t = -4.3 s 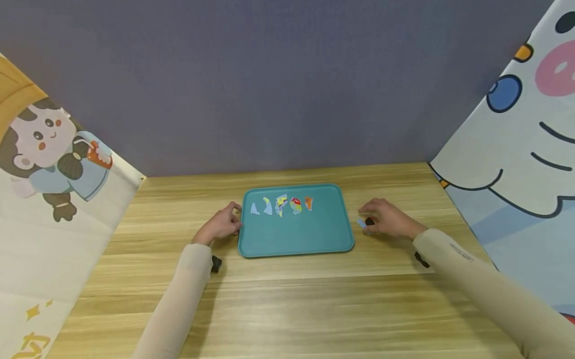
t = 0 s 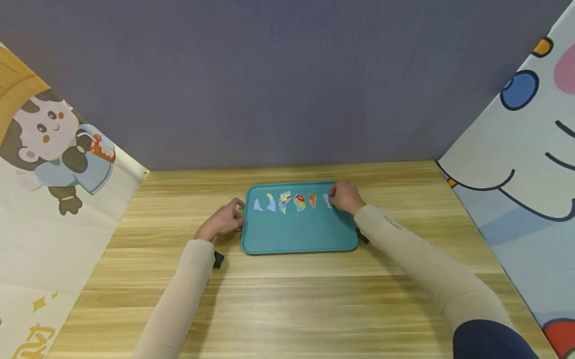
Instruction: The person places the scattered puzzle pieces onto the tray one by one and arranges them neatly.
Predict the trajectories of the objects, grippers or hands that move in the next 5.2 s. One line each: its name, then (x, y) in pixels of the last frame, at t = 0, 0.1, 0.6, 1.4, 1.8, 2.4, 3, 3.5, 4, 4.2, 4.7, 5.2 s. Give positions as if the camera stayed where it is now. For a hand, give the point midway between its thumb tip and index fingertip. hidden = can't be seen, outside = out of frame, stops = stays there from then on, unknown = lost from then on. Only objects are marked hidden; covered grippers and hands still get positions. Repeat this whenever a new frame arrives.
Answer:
curved light blue puzzle piece with a pink spot: (381, 225) (381, 225) (381, 225) (381, 225) (383, 224) (387, 222) (379, 210) (367, 205) (339, 209) (325, 211) (296, 217) (273, 229)
right hand: (333, 198) (333, 199) (340, 197) (372, 210) (383, 219) (385, 223) (381, 213) (367, 207) (340, 211) (325, 213) (297, 221) (275, 234)

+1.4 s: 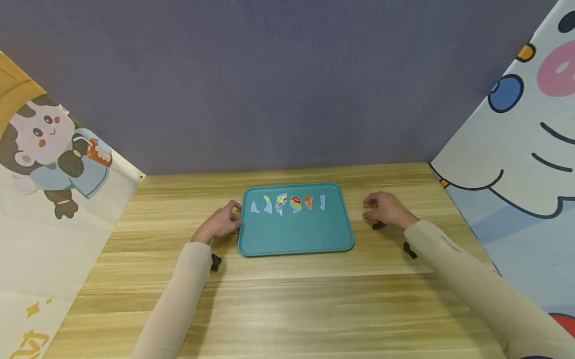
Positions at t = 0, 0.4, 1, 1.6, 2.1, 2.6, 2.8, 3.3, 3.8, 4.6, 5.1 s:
curved light blue puzzle piece with a pink spot: (378, 225) (379, 224) (381, 221) (373, 210) (362, 205) (335, 209) (321, 211) (293, 218) (270, 230) (269, 233) (268, 238)
right hand: (367, 210) (378, 219) (380, 223) (375, 213) (362, 207) (336, 211) (321, 214) (293, 222) (272, 235) (267, 238) (266, 246)

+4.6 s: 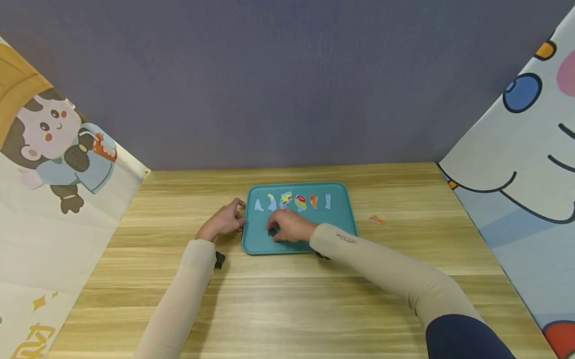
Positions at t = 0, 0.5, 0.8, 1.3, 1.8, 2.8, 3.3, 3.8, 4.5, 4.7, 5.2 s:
right hand: (272, 236) (270, 245) (271, 243) (269, 228) (273, 237) (295, 222) (330, 210) (367, 211) (378, 224) (377, 224) (372, 222)

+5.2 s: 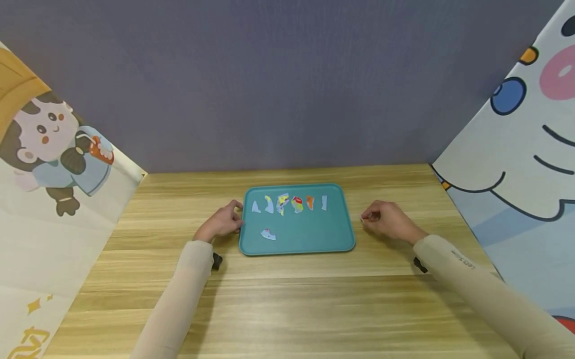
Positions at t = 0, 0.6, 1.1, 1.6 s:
small orange and blue puzzle piece: (365, 219) (334, 217) (302, 223) (293, 228)
right hand: (367, 222) (336, 222) (303, 229) (291, 235)

